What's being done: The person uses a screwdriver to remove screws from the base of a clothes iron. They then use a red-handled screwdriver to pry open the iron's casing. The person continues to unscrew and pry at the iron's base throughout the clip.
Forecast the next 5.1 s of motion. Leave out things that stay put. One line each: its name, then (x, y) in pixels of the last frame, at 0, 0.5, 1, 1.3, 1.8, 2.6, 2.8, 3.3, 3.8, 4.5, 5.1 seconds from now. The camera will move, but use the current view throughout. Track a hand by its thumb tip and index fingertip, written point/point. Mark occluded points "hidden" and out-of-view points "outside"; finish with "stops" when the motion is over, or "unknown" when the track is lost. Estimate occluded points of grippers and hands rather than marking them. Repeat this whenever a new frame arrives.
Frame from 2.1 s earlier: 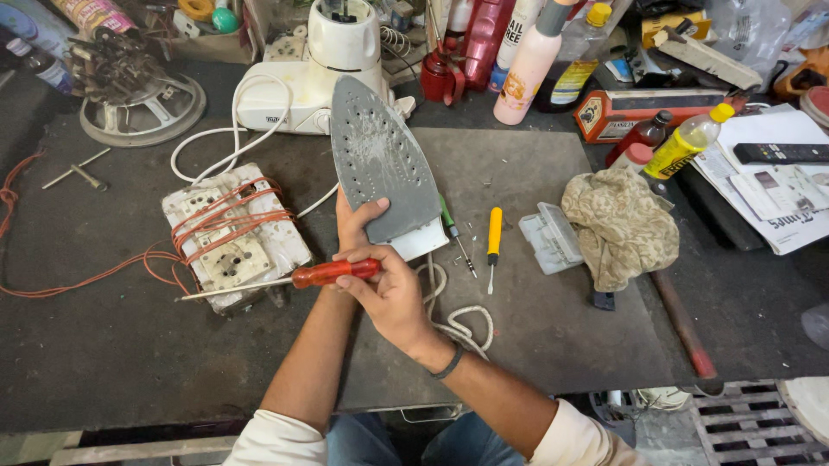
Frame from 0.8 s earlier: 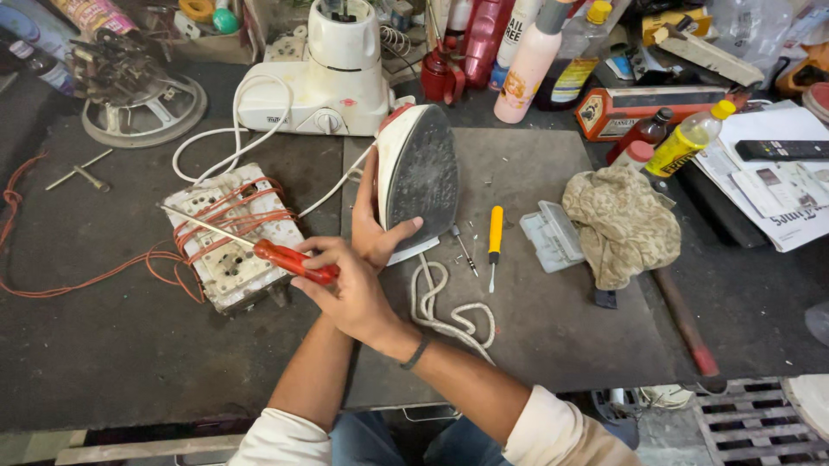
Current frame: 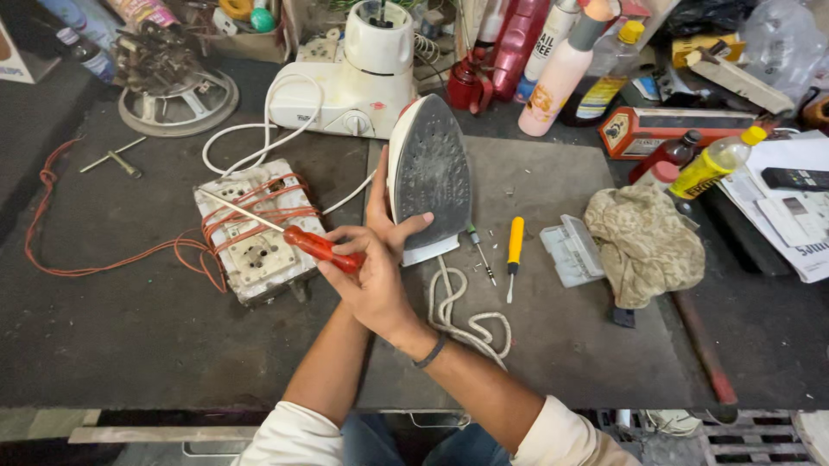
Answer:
clothes iron: (429, 176) (425, 174) (422, 175) (421, 174) (419, 172) (416, 171) (419, 173) (420, 175) (420, 174) (423, 175) (466, 180)
red-handled screwdriver: (288, 233) (287, 230) (275, 229) (249, 222) (239, 212) (195, 210) (201, 209) (199, 216) (176, 209) (182, 209) (244, 209)
left hand: (429, 221)/(387, 149) (425, 220)/(384, 148) (423, 220)/(382, 148) (420, 219)/(384, 149) (418, 217)/(379, 146) (414, 216)/(378, 145) (416, 218)/(381, 145) (417, 219)/(382, 147) (417, 220)/(380, 147) (421, 219)/(388, 146) (461, 225)/(444, 157)
right hand: (323, 268)/(339, 249) (322, 266)/(338, 246) (307, 265)/(325, 244) (284, 253)/(300, 233) (272, 241)/(285, 222) (228, 229)/(225, 210) (233, 227)/(229, 211) (234, 231)/(226, 215) (211, 222)/(209, 208) (250, 228)/(256, 201) (487, 221)/(530, 192)

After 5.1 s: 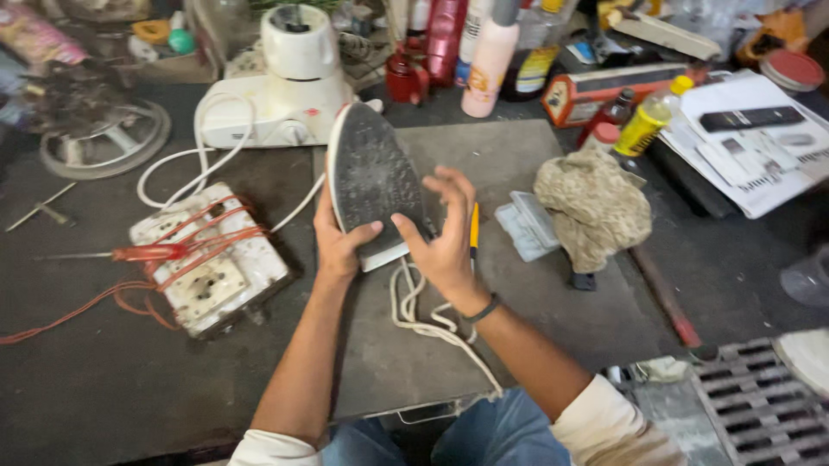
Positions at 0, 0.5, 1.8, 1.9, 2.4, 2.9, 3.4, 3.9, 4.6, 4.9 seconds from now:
clothes iron: (373, 183) (454, 187) (477, 166) (477, 163) (482, 162) (489, 162) (492, 166) (483, 167) (437, 158) (423, 153)
left hand: (377, 228)/(346, 164) (452, 232)/(434, 163) (469, 206)/(460, 165) (470, 206)/(459, 164) (481, 203)/(464, 164) (492, 203)/(469, 162) (493, 206)/(469, 160) (488, 204)/(467, 169) (447, 195)/(435, 168) (432, 190)/(426, 165)
right hand: (396, 219)/(428, 182) (470, 239)/(484, 202) (515, 247)/(524, 243) (516, 237)/(526, 233) (519, 231)/(528, 225) (526, 229)/(536, 224) (526, 232)/(536, 229) (528, 229)/(537, 228) (472, 273)/(474, 262) (465, 281)/(470, 274)

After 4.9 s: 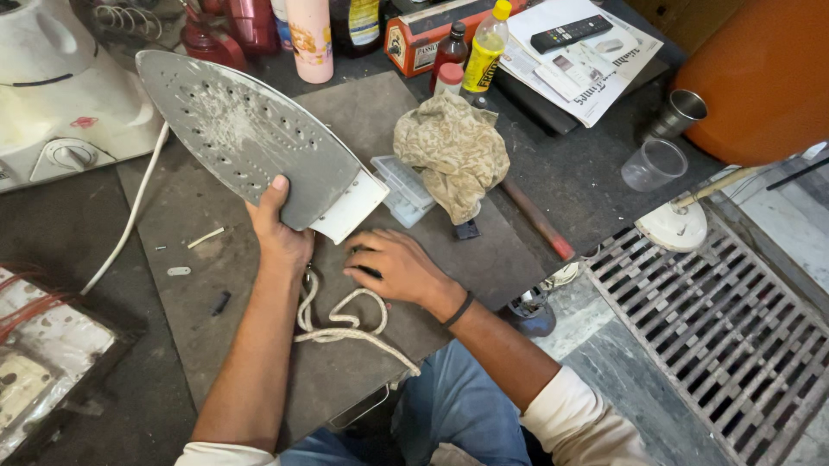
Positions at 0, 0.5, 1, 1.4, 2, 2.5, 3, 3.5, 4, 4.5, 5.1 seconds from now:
clothes iron: (256, 142) (242, 141) (236, 146) (246, 145) (286, 144) (283, 142) (288, 144) (285, 144) stops
green-handled screwdriver: hidden hidden (339, 263) (397, 210) (394, 237) (390, 243) (393, 243) (399, 219) (402, 233) (394, 231) (393, 235)
left hand: (278, 184)/(269, 155) (268, 185)/(258, 153) (263, 186)/(250, 156) (272, 185)/(257, 156) (308, 184)/(272, 151) (308, 183)/(270, 152) (311, 185)/(274, 153) (306, 186)/(274, 154) (305, 186)/(274, 153) (302, 186)/(271, 151) (300, 188)/(261, 149)
right hand: (347, 275)/(352, 265) (333, 269)/(307, 259) (352, 272)/(344, 267) (431, 196)/(433, 186) (383, 206)/(375, 184) (379, 216)/(370, 209) (380, 216)/(369, 210) (400, 213)/(369, 193) (379, 212)/(373, 203) (374, 224)/(375, 208) (374, 234)/(385, 221)

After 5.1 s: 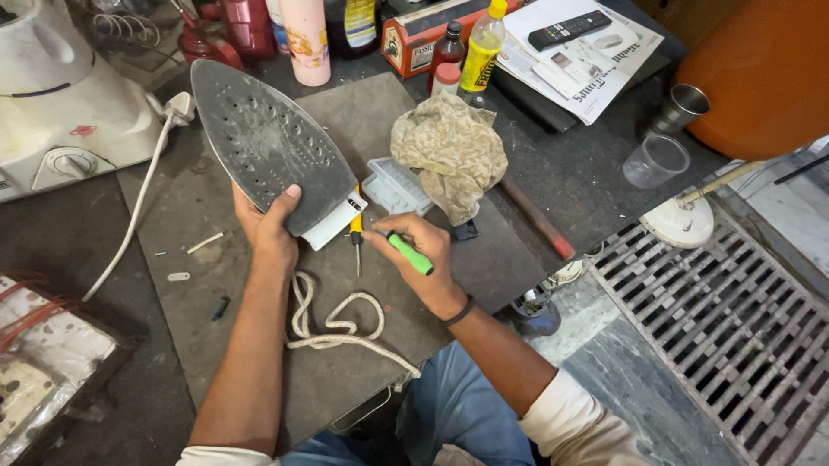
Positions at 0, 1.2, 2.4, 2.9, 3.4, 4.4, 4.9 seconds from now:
clothes iron: (275, 150) (233, 149) (213, 145) (205, 144) (203, 143) (197, 145) (194, 145)
green-handled screwdriver: (389, 237) (337, 228) (320, 234) (309, 230) (313, 234) (310, 226) (302, 230)
left hand: (294, 192)/(255, 154) (243, 194)/(210, 148) (222, 196)/(189, 149) (213, 193)/(185, 153) (212, 195)/(183, 153) (206, 193)/(182, 155) (203, 193)/(176, 154)
right hand: (369, 237)/(380, 224) (356, 250)/(355, 235) (329, 258)/(344, 239) (347, 258)/(329, 240) (318, 264)/(334, 246) (318, 254)/(337, 234) (318, 261)/(335, 239)

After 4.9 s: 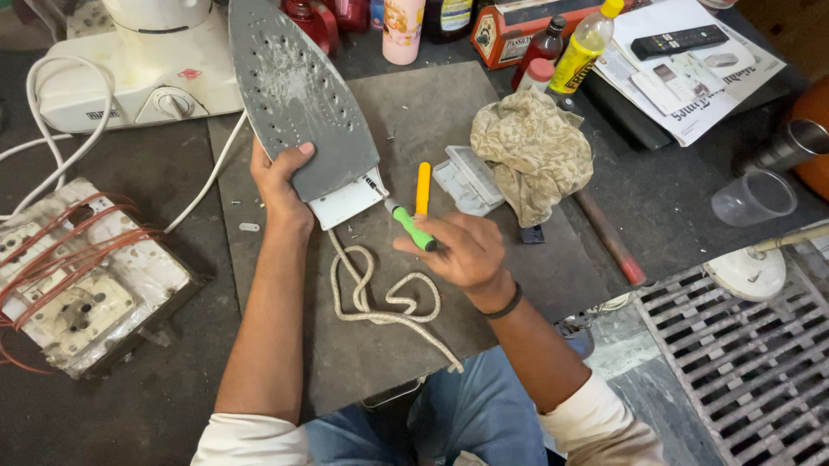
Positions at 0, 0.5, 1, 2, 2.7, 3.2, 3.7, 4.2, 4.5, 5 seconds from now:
clothes iron: (304, 106) (302, 106) (297, 104) (308, 108) (313, 110) (308, 110) (322, 116) (330, 116) stops
green-handled screwdriver: (394, 207) (399, 206) (396, 208) (399, 209) (407, 211) (409, 218) (406, 221) (416, 218) stops
left hand: (304, 154)/(286, 112) (303, 152)/(287, 114) (298, 153)/(282, 116) (309, 156)/(291, 114) (315, 161)/(293, 114) (312, 162)/(291, 119) (325, 167)/(291, 107) (334, 170)/(290, 100) (337, 173)/(288, 95) (336, 171)/(296, 99)
right hand: (401, 241)/(426, 222) (412, 235)/(425, 220) (408, 251)/(412, 239) (417, 243)/(429, 243) (426, 242)/(438, 242) (427, 253)/(436, 252) (421, 263)/(412, 252) (425, 239)/(435, 238) (430, 248)/(428, 227) (425, 247)/(434, 238)

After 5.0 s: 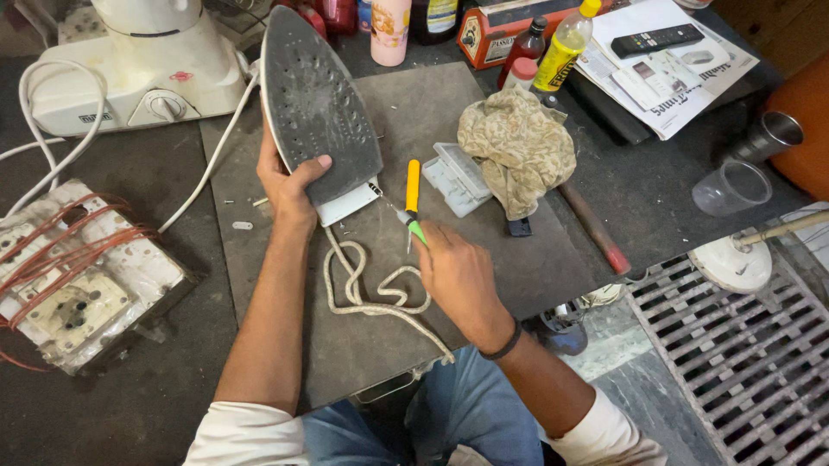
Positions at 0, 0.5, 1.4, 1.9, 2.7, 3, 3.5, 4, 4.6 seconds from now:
clothes iron: (319, 114) (316, 113) (302, 110) (294, 109) (300, 110) (306, 110) (309, 110) (307, 108) (294, 107)
green-handled screwdriver: (404, 216) (404, 215) (410, 214) (426, 199) (380, 166) (383, 163) (378, 163) (377, 168) (377, 178)
left hand: (323, 166)/(281, 96) (321, 164)/(286, 103) (307, 162)/(276, 109) (302, 160)/(272, 110) (308, 158)/(260, 104) (313, 159)/(267, 98) (317, 161)/(264, 95) (314, 159)/(268, 97) (299, 154)/(268, 107)
right hand: (412, 238)/(421, 230) (412, 233)/(418, 223) (423, 230)/(429, 213) (448, 212)/(430, 195) (359, 177)/(371, 175) (362, 182)/(371, 180) (362, 184)/(373, 178) (363, 181)/(373, 180) (370, 191)/(381, 182)

